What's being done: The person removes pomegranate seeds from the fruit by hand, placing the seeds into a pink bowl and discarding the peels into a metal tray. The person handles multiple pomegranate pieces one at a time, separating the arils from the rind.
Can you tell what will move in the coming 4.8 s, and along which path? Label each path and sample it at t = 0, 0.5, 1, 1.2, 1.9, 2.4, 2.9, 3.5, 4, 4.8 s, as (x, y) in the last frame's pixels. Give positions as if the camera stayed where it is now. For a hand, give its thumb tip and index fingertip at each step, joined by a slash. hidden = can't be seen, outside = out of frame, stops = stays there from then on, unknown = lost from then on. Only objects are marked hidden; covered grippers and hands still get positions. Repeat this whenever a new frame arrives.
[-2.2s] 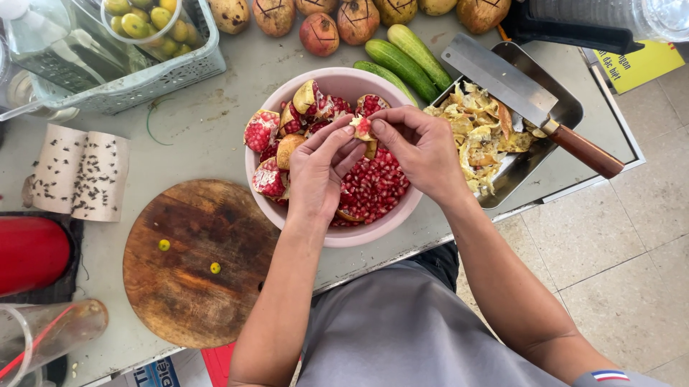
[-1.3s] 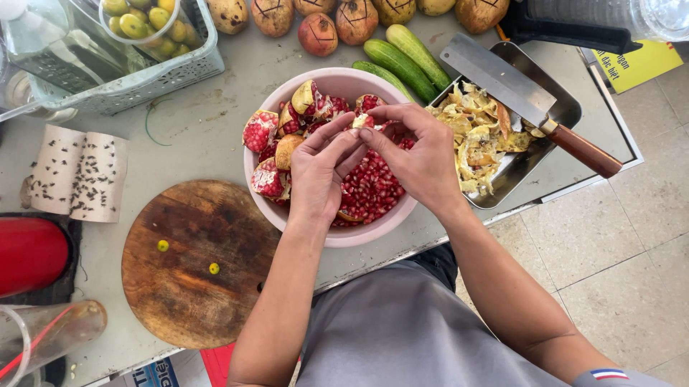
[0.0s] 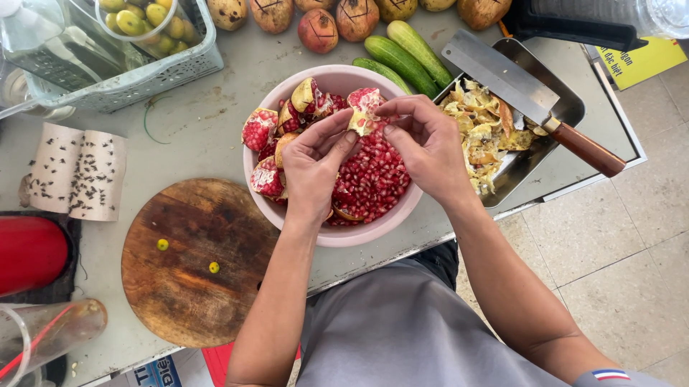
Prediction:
pomegranate piece with red arils: (364, 111) (370, 103) (377, 100) (377, 99) (370, 108) (371, 110) (352, 117) (356, 121) stops
left hand: (354, 136)/(351, 110) (363, 140)/(355, 111) (365, 139)/(356, 109) (365, 140)/(357, 110) (353, 133)/(343, 103) (352, 132)/(342, 103) (332, 124)/(321, 99) (341, 129)/(331, 104) (342, 127)/(333, 105) (333, 124)/(326, 103)
right hand: (389, 128)/(382, 114) (381, 123)/(375, 126) (388, 122)/(381, 129) (389, 123)/(384, 133) (378, 132)/(373, 116) (373, 128)/(372, 114) (369, 141)/(371, 122) (366, 136)/(368, 124) (366, 139)/(369, 125) (379, 137)/(371, 124)

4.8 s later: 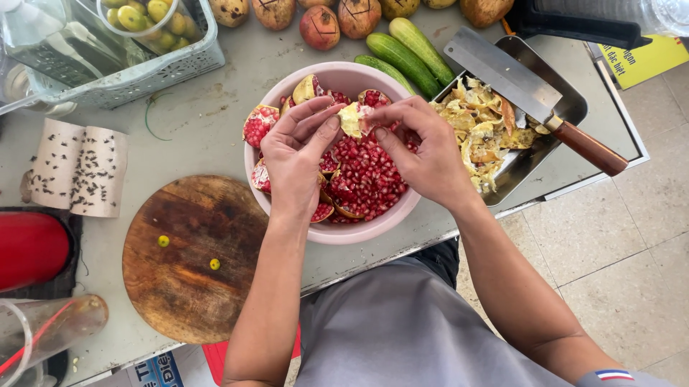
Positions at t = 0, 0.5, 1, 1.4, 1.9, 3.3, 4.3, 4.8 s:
pomegranate piece with red arils: (354, 119) (365, 134) (367, 118) (373, 132) (368, 131) (369, 136) (362, 141) (368, 144)
left hand: (333, 121)/(327, 100) (350, 116)/(337, 82) (375, 134)/(360, 100) (371, 150)/(368, 105) (374, 134)/(379, 106) (342, 102)/(374, 123) (343, 92)/(367, 128) (357, 101)/(379, 136)
right hand: (380, 133)/(371, 121) (370, 146)/(369, 129) (381, 119)/(383, 115) (397, 109)/(382, 110) (416, 97)/(415, 90) (390, 124)/(391, 118) (370, 161)/(365, 135) (384, 135)/(381, 133)

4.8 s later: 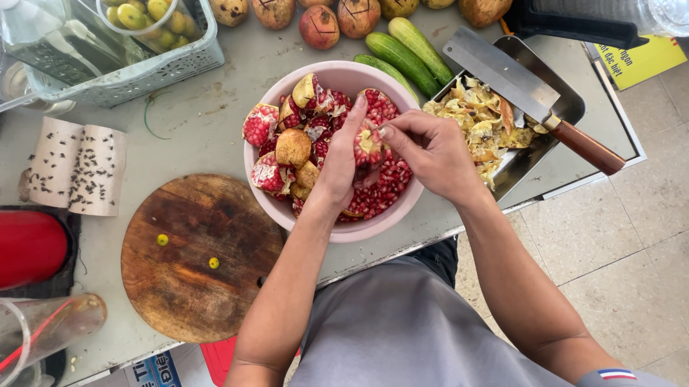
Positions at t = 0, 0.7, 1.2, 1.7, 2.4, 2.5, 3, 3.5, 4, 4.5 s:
pomegranate piece with red arils: (367, 143) (366, 139) (375, 149) (373, 134) (385, 134) (387, 134) (384, 121) (359, 124) (352, 121) (339, 117)
small pomegranate rind piece: hidden (368, 133) (409, 106) (439, 132) (439, 132) (439, 132) (439, 132) hidden hidden hidden
left hand: (356, 100)/(378, 135) (346, 91)/(372, 136) (364, 106)/(385, 141) (352, 110)/(384, 105) (378, 133)/(390, 99) (379, 132)/(394, 99) (391, 134)/(385, 90) (369, 138)/(356, 100) (362, 134)/(349, 99) (347, 130)/(334, 99)
right hand: (383, 134)/(380, 132) (380, 132)/(381, 122) (414, 106)/(411, 99) (487, 104)/(485, 87) (395, 123)/(396, 118) (402, 115)/(396, 117) (454, 110)/(453, 100) (376, 109)/(366, 112) (371, 112)/(366, 117) (358, 122)/(358, 118)

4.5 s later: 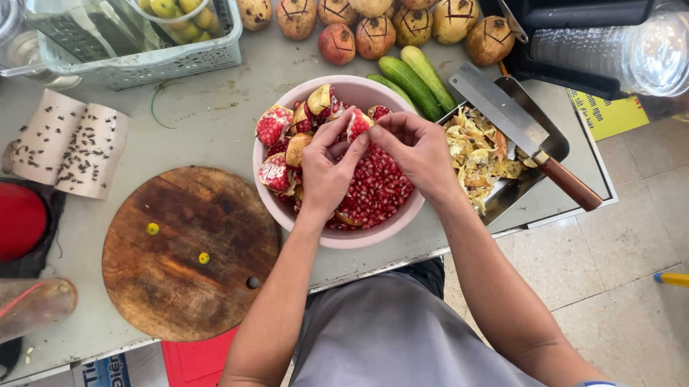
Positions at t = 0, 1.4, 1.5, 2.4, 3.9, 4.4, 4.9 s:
pomegranate piece with red arils: (358, 126) (357, 121) (363, 121) (373, 121) (363, 112) (362, 126) (361, 133)
left hand: (365, 138)/(356, 108) (361, 130)/(351, 114) (366, 130)/(358, 113) (373, 126)/(366, 109) (350, 120)/(351, 99) (349, 123)/(352, 110) (345, 118)/(358, 118)
right hand: (376, 132)/(375, 129) (378, 130)/(377, 123) (384, 125)/(382, 123) (396, 121)/(387, 123) (389, 112)/(380, 98) (381, 127)/(377, 118) (379, 123)/(371, 130)

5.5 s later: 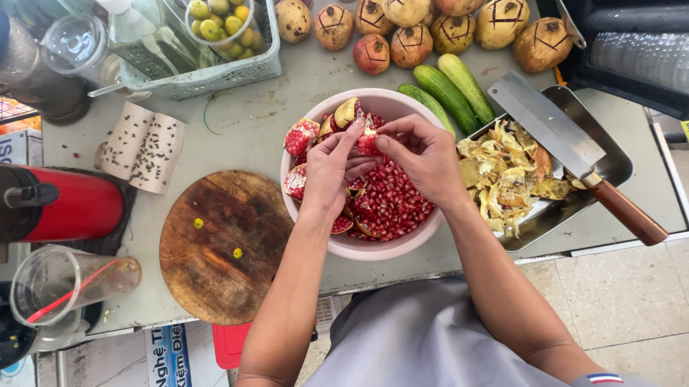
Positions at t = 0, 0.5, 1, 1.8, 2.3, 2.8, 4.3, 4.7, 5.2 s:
pomegranate piece with red arils: (368, 140) (368, 135) (371, 135) (378, 140) (376, 144) (373, 135) (374, 126) (376, 129) (386, 136)
left hand: (355, 125)/(365, 129) (345, 127)/(361, 121) (367, 143)/(369, 125) (370, 148)/(374, 125) (354, 142)/(369, 124) (354, 132)/(363, 125) (362, 134)/(365, 114) (370, 133)/(370, 119) (378, 138)/(381, 128)
right hand: (380, 142)/(380, 134) (396, 130)/(389, 123) (384, 134)/(382, 123) (393, 142)/(390, 131) (406, 140)/(400, 129) (397, 140)/(393, 126) (404, 133)/(399, 125) (476, 152)/(473, 139) (410, 128)/(404, 127)

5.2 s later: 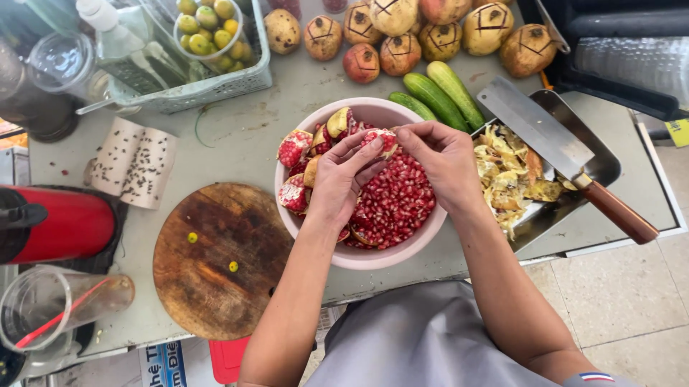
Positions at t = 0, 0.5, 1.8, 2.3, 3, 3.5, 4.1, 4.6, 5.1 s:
right hand: (402, 132)/(397, 131) (392, 135)/(388, 133) (391, 145)/(385, 126) (403, 133)/(390, 124) (395, 134)/(387, 130) stops

